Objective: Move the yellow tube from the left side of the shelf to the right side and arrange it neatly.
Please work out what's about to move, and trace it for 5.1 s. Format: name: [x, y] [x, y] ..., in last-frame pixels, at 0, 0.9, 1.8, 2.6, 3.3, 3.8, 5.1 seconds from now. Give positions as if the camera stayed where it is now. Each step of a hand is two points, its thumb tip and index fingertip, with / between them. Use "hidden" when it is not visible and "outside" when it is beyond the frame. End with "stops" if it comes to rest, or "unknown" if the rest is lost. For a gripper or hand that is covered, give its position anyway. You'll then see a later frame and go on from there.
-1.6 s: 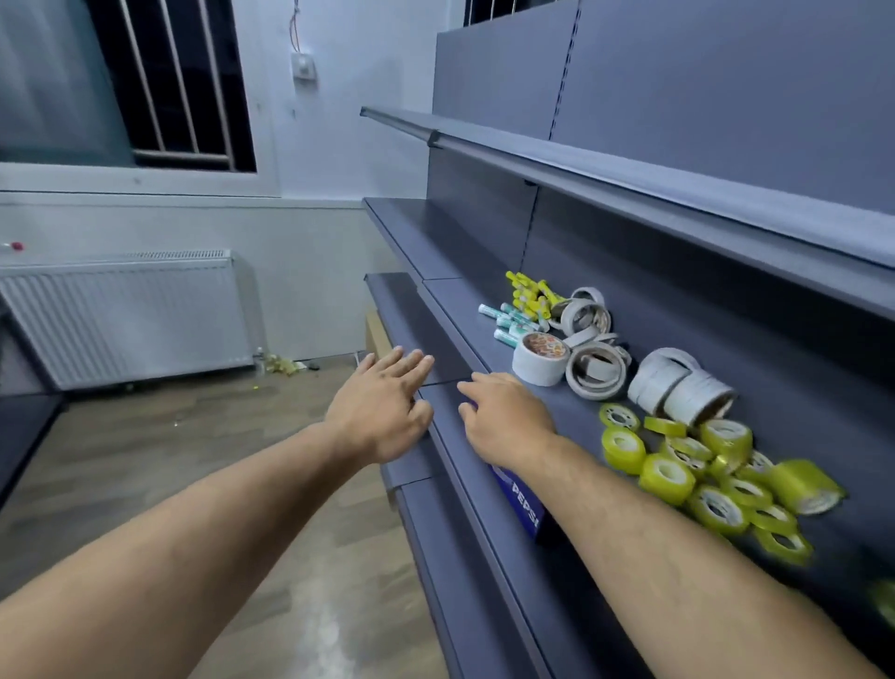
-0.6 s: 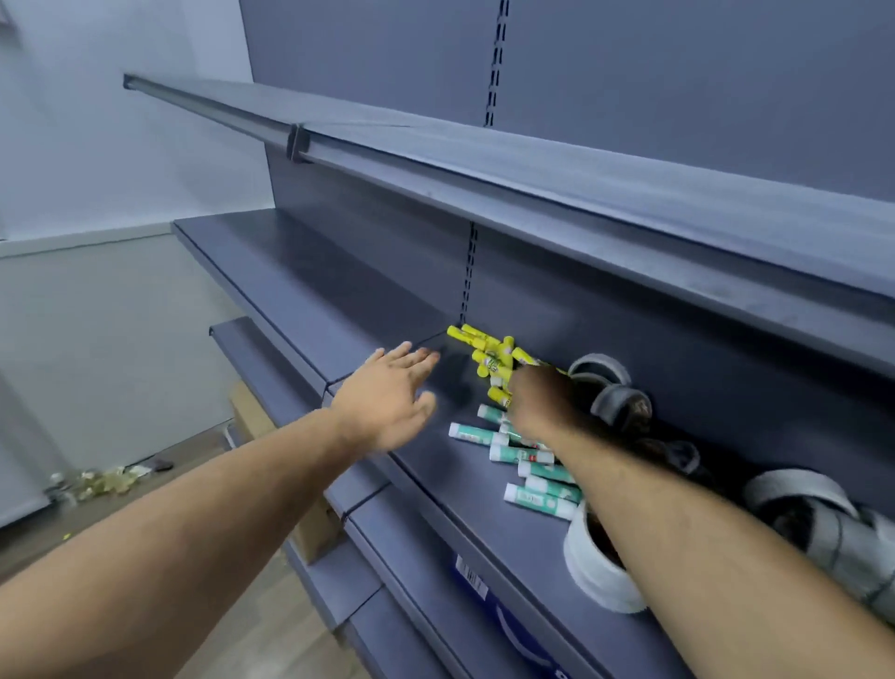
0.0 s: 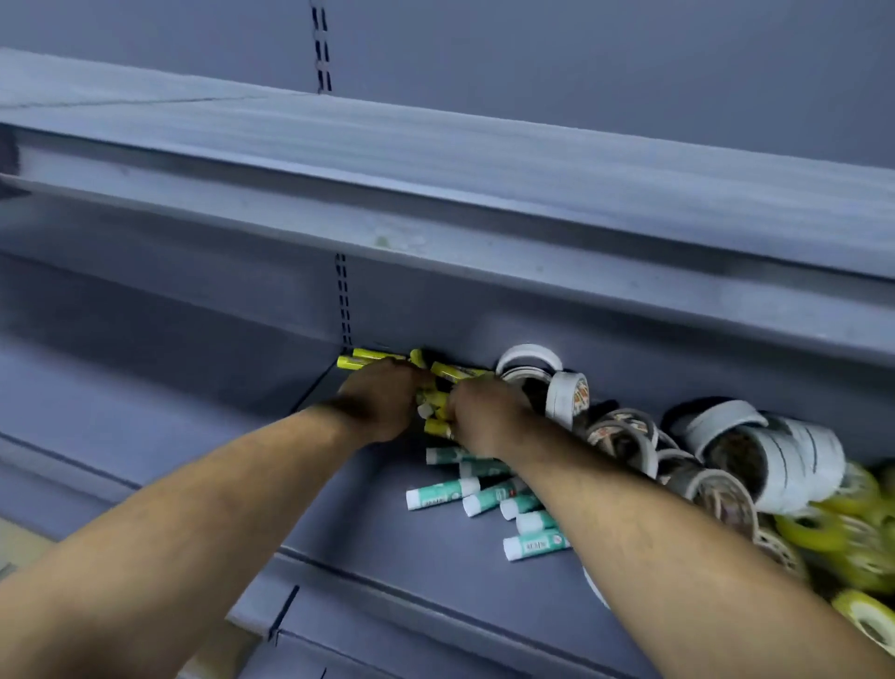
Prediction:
yellow glue stick: hidden [360, 395] [346, 399] [631, 485] hidden hidden outside
yellow glue stick: [438, 428] [401, 441] [386, 389] [681, 503] hidden hidden outside
left hand: [410, 398]/[437, 381] [356, 395]/[380, 365] [343, 389]/[360, 368] [633, 464]/[667, 446] unknown
right hand: [462, 420]/[459, 426] [416, 446]/[383, 432] [388, 424]/[396, 409] [679, 489]/[686, 460] unknown

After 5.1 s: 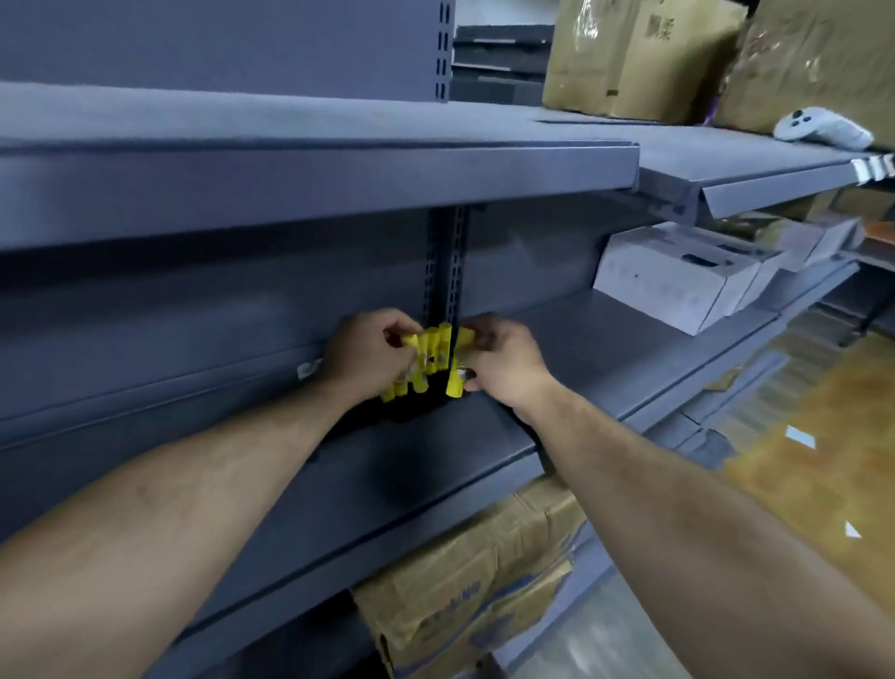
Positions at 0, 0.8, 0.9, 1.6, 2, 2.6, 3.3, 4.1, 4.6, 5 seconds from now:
yellow glue stick: [459, 364] [446, 333] [445, 333] [430, 356] [431, 357] [430, 358] [433, 362] hidden hidden hidden
left hand: [412, 350]/[425, 333] [413, 353]/[420, 345] [413, 354]/[422, 347] [411, 356]/[418, 350] [411, 354]/[416, 349] [405, 332]/[408, 310] [416, 334]/[403, 293] [367, 354]/[350, 315] [103, 602]/[41, 529] unknown
right hand: [458, 351]/[455, 331] [445, 321]/[437, 301] [445, 321]/[436, 301] [429, 348]/[427, 335] [433, 347]/[429, 341] [430, 350]/[427, 342] [434, 337]/[433, 349] [404, 361]/[402, 333] [190, 516]/[153, 472] outside

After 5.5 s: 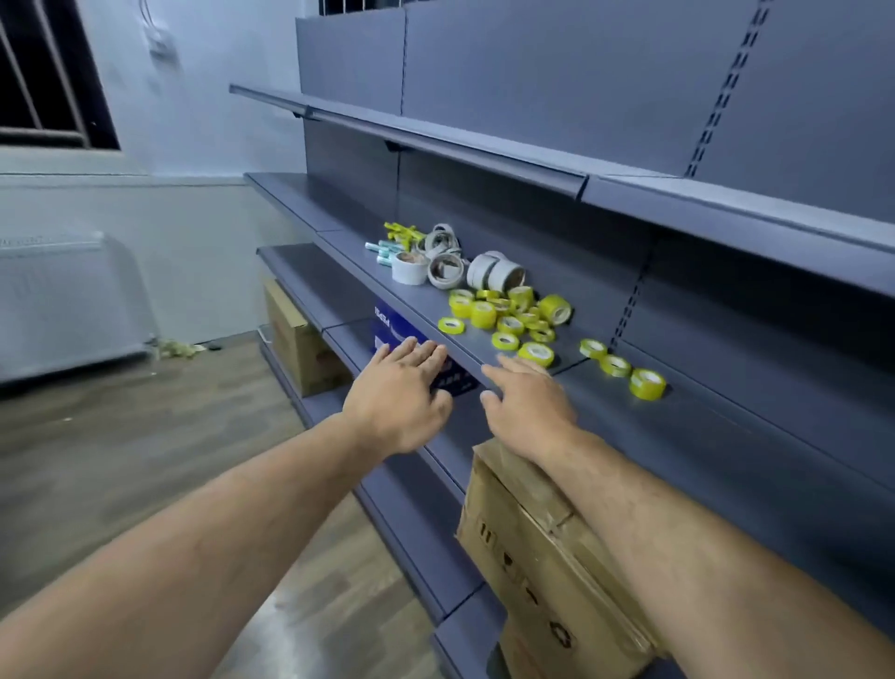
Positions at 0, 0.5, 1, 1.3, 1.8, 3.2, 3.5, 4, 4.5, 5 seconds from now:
yellow glue stick: hidden hidden hidden hidden hidden [379, 229] [375, 225] [369, 218] [381, 215] [414, 254]
yellow glue stick: hidden hidden hidden hidden hidden [380, 233] [375, 235] [378, 221] [390, 215] [430, 259]
left hand: [443, 386]/[442, 338] [406, 296]/[402, 269] [335, 254]/[336, 234] [304, 224]/[308, 207] [339, 207]/[345, 195] [374, 234]/[378, 228] [370, 220]/[374, 222] [376, 208]/[375, 209] [390, 203]/[390, 205] [431, 240]/[427, 239]
right hand: [488, 387]/[485, 360] [429, 301]/[426, 287] [361, 257]/[360, 248] [344, 236]/[345, 230] [375, 227]/[378, 226] [381, 237]/[382, 230] [372, 236]/[377, 234] [379, 218]/[380, 214] [395, 210]/[394, 205] [436, 254]/[441, 240]

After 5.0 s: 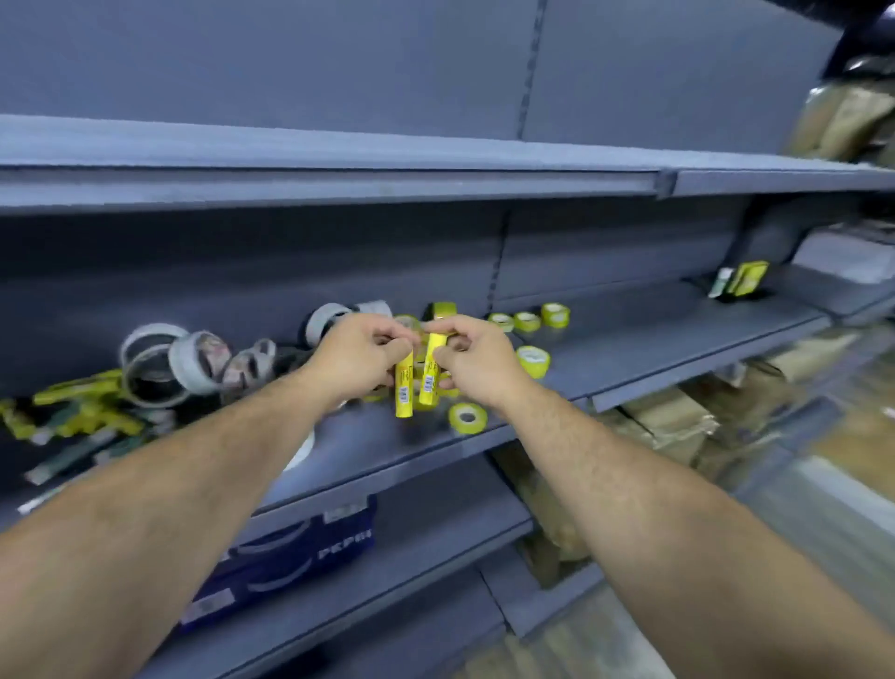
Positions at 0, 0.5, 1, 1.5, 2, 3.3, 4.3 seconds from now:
yellow glue stick: [404, 385] [712, 388] [869, 353] outside [835, 284] [765, 279] [768, 277]
yellow glue stick: [432, 370] [770, 380] outside outside [877, 277] [793, 258] [779, 269]
left hand: [405, 345]/[419, 347] [726, 356]/[742, 358] [888, 323]/outside outside [840, 266]/[849, 265] [768, 270]/[766, 267] [765, 267]/[769, 269]
right hand: [440, 355]/[420, 333] [756, 374]/[745, 351] outside outside [863, 278]/[857, 266] [782, 256]/[775, 246] [767, 268]/[767, 263]

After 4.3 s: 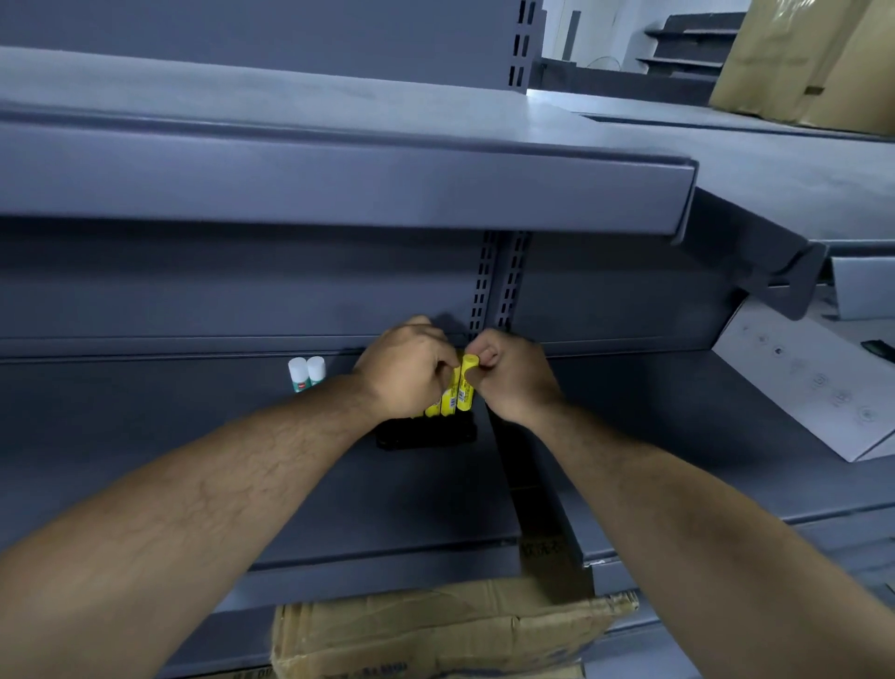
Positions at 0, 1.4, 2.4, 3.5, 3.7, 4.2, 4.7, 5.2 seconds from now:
yellow glue stick: [449, 395] [408, 397] hidden hidden hidden hidden hidden hidden
yellow glue stick: [466, 382] [428, 393] hidden hidden hidden hidden hidden hidden
left hand: [440, 370]/[453, 377] [391, 366]/[403, 308] outside unknown
right hand: [470, 371]/[464, 358] [429, 358]/[438, 320] outside unknown

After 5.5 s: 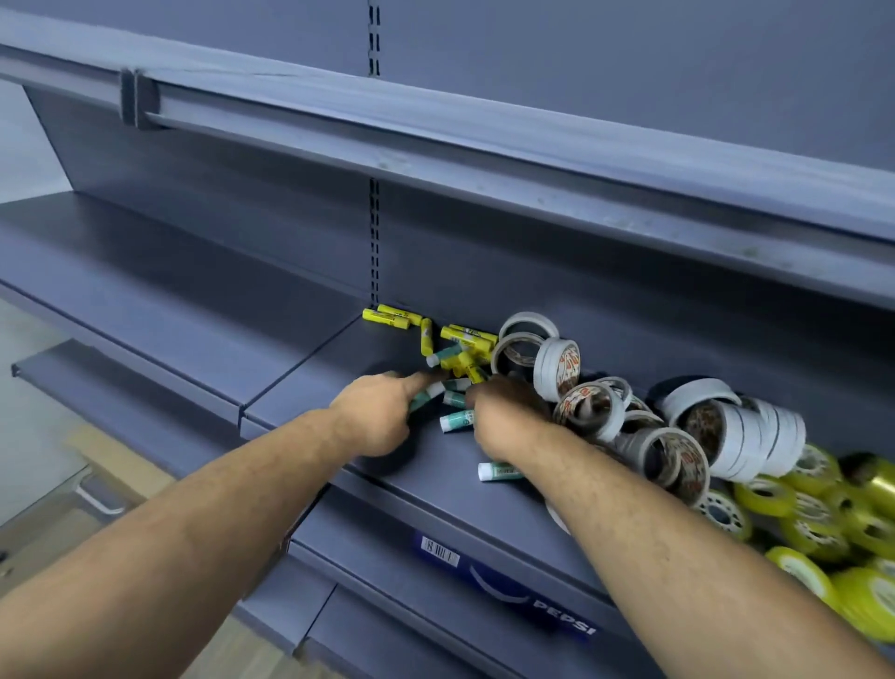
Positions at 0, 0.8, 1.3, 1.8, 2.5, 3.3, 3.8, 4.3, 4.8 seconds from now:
green and white glue stick: [424, 398] [396, 406] [508, 399] outside hidden hidden hidden outside outside
green and white glue stick: [459, 420] [450, 408] [550, 406] outside hidden hidden hidden outside outside
left hand: [402, 410]/[440, 369] [399, 385]/[412, 381] [524, 380]/[546, 368] outside unknown
right hand: [493, 422]/[473, 406] [452, 396]/[449, 391] [565, 389]/[558, 370] outside unknown

